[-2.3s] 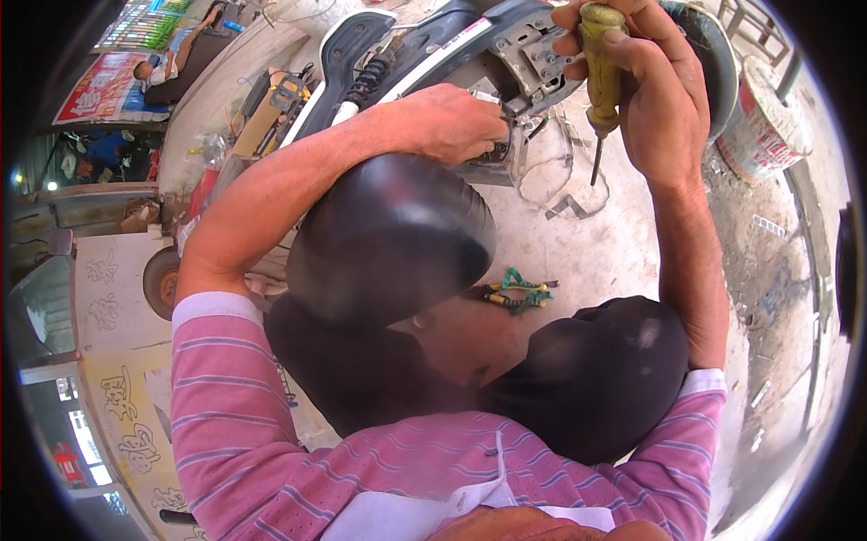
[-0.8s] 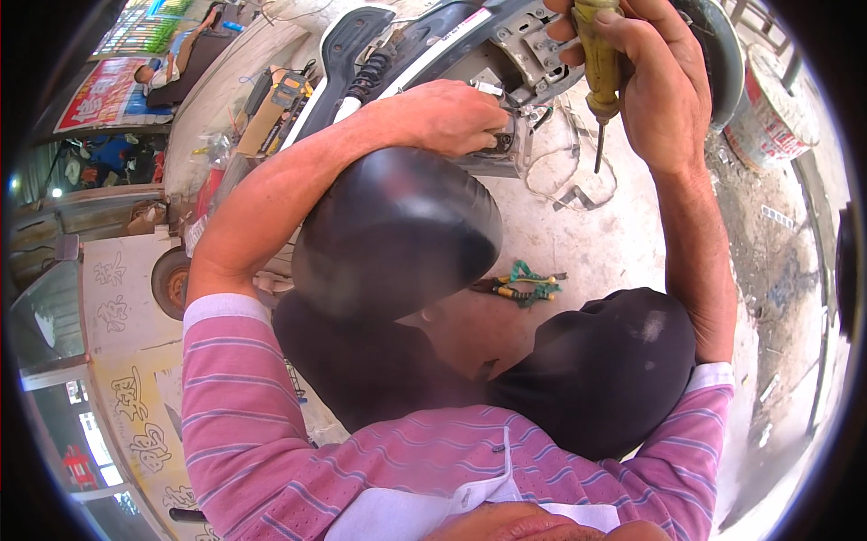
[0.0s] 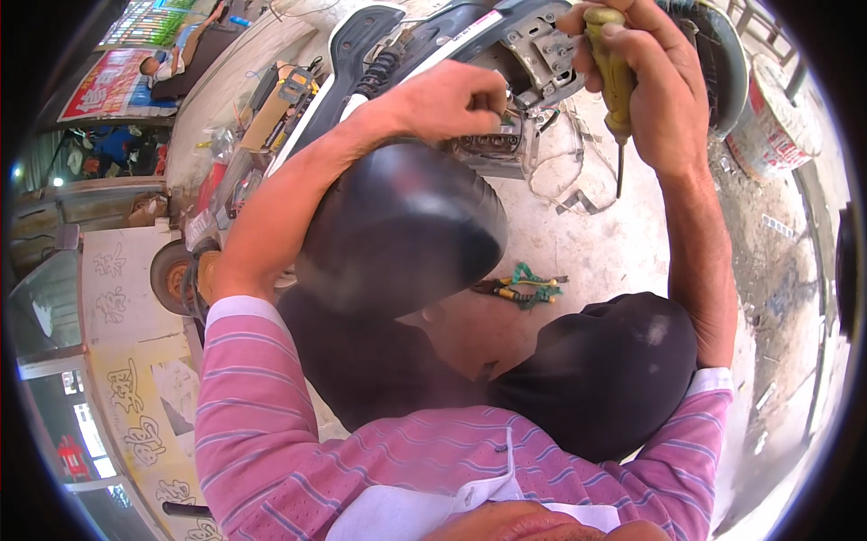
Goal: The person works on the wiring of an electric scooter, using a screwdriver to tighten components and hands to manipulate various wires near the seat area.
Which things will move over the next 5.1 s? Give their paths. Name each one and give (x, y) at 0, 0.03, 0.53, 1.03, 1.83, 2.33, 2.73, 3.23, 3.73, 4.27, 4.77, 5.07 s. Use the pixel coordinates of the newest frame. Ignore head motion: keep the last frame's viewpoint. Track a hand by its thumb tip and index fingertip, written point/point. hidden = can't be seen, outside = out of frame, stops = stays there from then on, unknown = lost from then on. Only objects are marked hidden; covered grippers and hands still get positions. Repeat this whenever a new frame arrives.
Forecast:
yellow-handled screwdriver: (618, 101) (614, 105) (590, 136) (578, 122) (576, 87) (575, 123) (584, 135) (611, 295) (607, 284) (603, 270) stops
small green connector: (504, 103) (504, 103) (526, 87) (550, 69) (553, 71) (558, 69) (553, 68) (578, 145) (595, 228) (567, 252) stops
left hand: (490, 122)/(492, 108) (491, 112)/(491, 98) (507, 62)/(517, 45) (501, 65)/(512, 55) (501, 64)/(504, 54) (508, 65)/(515, 61) (503, 61)/(509, 56) (516, 72)/(521, 67) (504, 112)/(528, 72) (460, 83)/(466, 70) stops
right hand: (611, 28)/outside (602, 30)/(572, 3) (526, 64)/(530, 79) (525, 84)/(524, 78) (525, 79)/(522, 73) (547, 69)/(528, 55) (551, 78)/(534, 71) (603, 301)/(608, 291) (590, 286)/(593, 282) (593, 273)/(596, 268) stops

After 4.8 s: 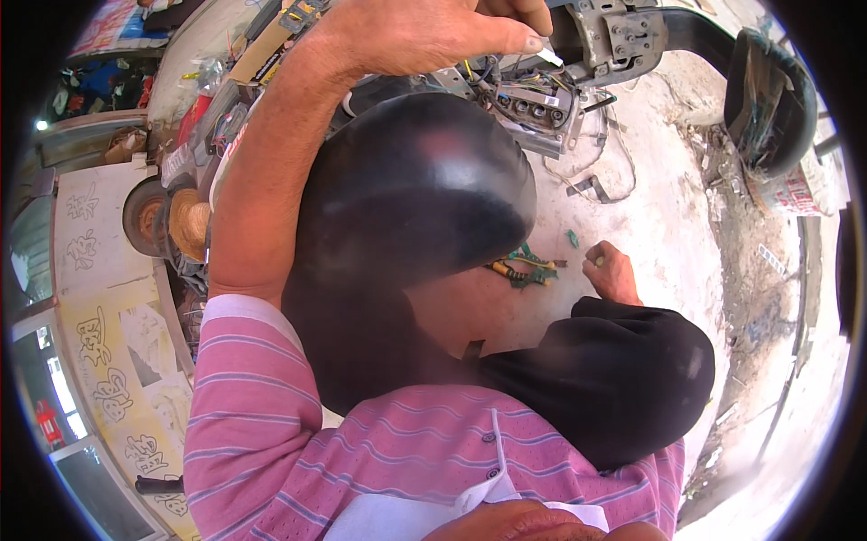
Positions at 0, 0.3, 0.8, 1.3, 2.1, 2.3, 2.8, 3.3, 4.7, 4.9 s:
yellow-handled screwdriver: (599, 261) (597, 262) (596, 262) (596, 262) (595, 261) (600, 255) (608, 227) (612, 247) (638, 139) (639, 139)
left hand: (528, 36)/(531, 26) (530, 34)/(531, 24) (509, 37)/(508, 28) (485, 40)/(482, 33) (478, 61)/(478, 54) (492, 71)/(496, 68) (474, 58)/(479, 54) (435, 63)/(434, 52) (507, 86)/(506, 88) (502, 87)/(496, 85)

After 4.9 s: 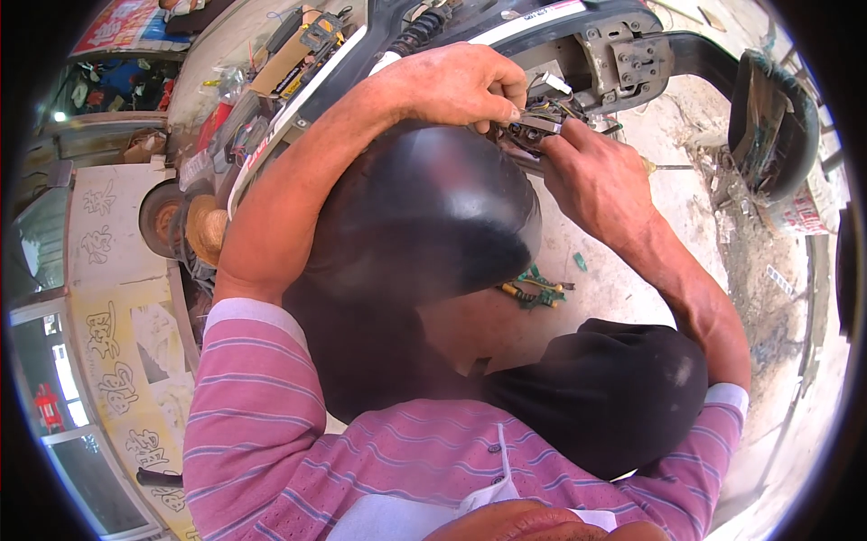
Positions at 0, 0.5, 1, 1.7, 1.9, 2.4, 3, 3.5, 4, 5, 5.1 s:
yellow-handled screwdriver: (642, 166) (590, 127) (594, 138) (594, 133) (595, 128) (603, 169) (614, 193) (620, 163) (617, 165) (585, 162) (583, 158)
silver controller box with wires: (532, 141) (540, 137) (546, 146) (538, 136) (540, 135) (547, 146) (555, 141) (553, 142) (550, 143) (535, 150) (534, 150)
left hand: (510, 116)/(506, 114) (517, 117)/(512, 116) (528, 131)/(530, 124) (494, 124)/(502, 124) (516, 114)/(520, 114) (536, 127)/(538, 120) (527, 135)/(532, 126) (535, 128)/(529, 118) (535, 131)/(533, 120) (534, 132)/(541, 128) (533, 132)/(537, 127)
right hand: (557, 163)/(562, 161) (561, 113)/(567, 115) (563, 123)/(567, 126) (563, 116)/(569, 120) (559, 102)/(564, 108) (571, 116)/(571, 117) (588, 138)/(591, 138) (585, 141)/(583, 135) (578, 145)/(583, 136) (550, 145)/(561, 136) (553, 145)/(562, 134)

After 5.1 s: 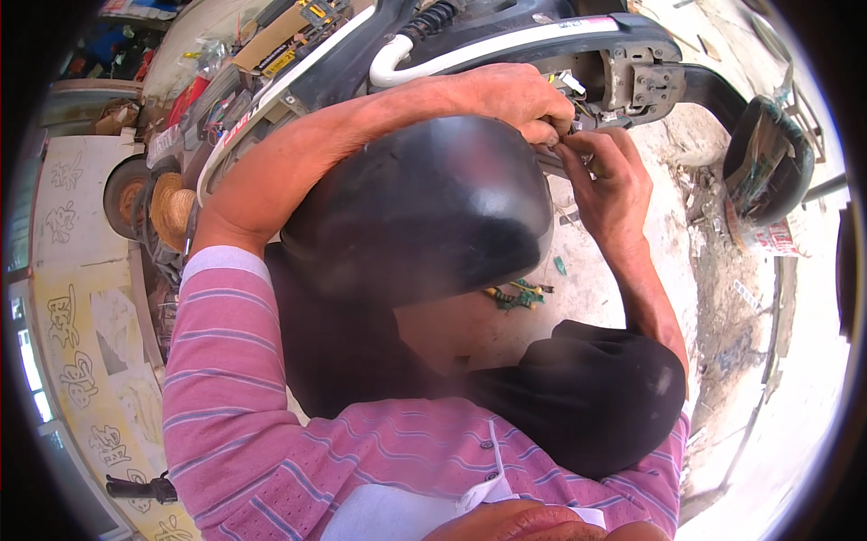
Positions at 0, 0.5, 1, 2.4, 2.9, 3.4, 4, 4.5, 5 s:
yellow-handled screwdriver: (593, 168) (603, 162) (604, 147) (611, 208) (606, 207) (702, 152) (667, 125) (675, 131) (653, 181)
silver controller box with wires: (550, 154) (553, 157) (557, 156) (570, 151) stops
right hand: (565, 151)/(576, 142) (566, 144)/(579, 125) (570, 137)/(576, 124) (599, 147)/(603, 144) (595, 154)/(600, 145) (772, 137)/(763, 99) (734, 111)/(718, 71) (743, 121)/(741, 95) (691, 189)/(697, 168)

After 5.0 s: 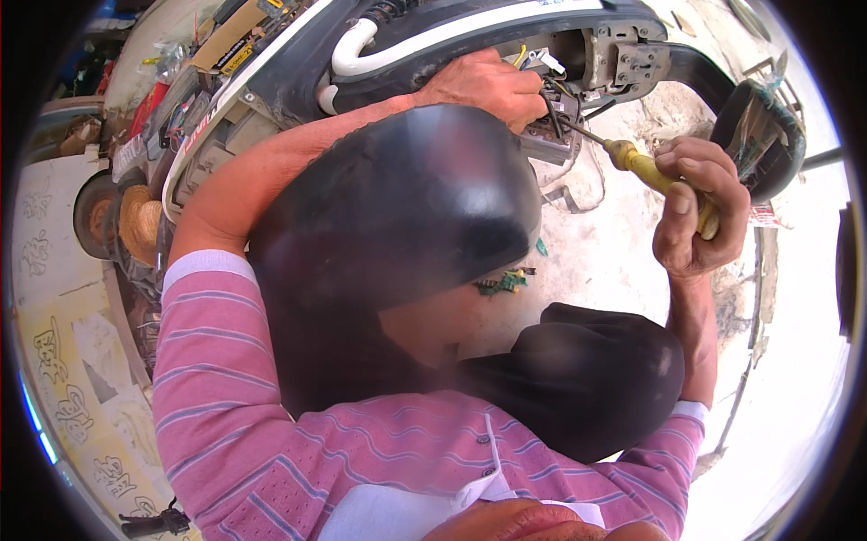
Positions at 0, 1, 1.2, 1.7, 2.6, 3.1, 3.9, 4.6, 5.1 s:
yellow-handled screwdriver: (646, 168) (624, 127) (616, 123) (606, 63) (551, 43) (560, 43) (581, 70) (558, 56) (555, 53)
left hand: (517, 115)/(530, 111) (500, 130)/(511, 121) (512, 127)/(523, 122) (507, 137)/(518, 111) (514, 128)/(529, 112) (518, 124)/(524, 107) (525, 118)/(517, 109) (513, 122)/(516, 114) (508, 126)/(525, 112)
right hand: (686, 177)/(693, 154) (621, 109)/(645, 97) (615, 110)/(637, 96) (585, 20)/(610, 20) (508, 1)/outside outside (570, 58)/(585, 35) (536, 40)/(547, 18) (520, 39)/(520, 1)

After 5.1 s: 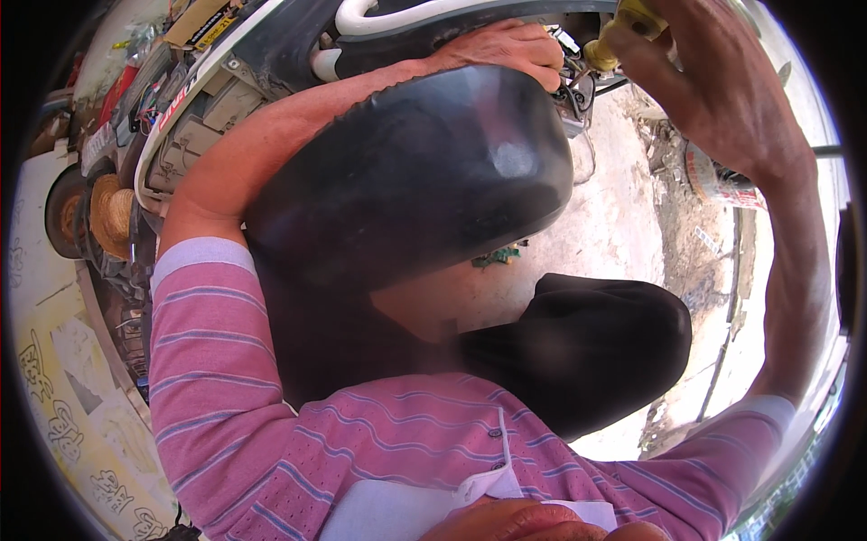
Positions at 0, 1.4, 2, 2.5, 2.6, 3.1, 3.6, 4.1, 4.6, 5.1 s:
yellow-handled screwdriver: (616, 41) (616, 42) (645, 32) (648, 25) (650, 24) (636, 21) (616, 33) (596, 13) outside (598, 3)
silver controller box with wires: (572, 111) (574, 112) (575, 110) (573, 108) (573, 108) (573, 108) (573, 108) (542, 96) (552, 85) (562, 84)
left hand: (526, 100)/(544, 87) (535, 98)/(541, 90) (534, 92)/(543, 85) (568, 46)/(575, 54) (565, 27)/(577, 35) (631, 3)/(651, 15) (633, 56)/(667, 47) outside outside outside
right hand: (585, 20)/outside (612, 20)/(627, 13) (654, 32)/outside (634, 50)/(675, 57) (636, 49)/(667, 46) (623, 53)/(643, 26) (602, 104)/(630, 71) (565, 108)/(570, 105) (578, 102)/(592, 89) (553, 90)/(568, 118)

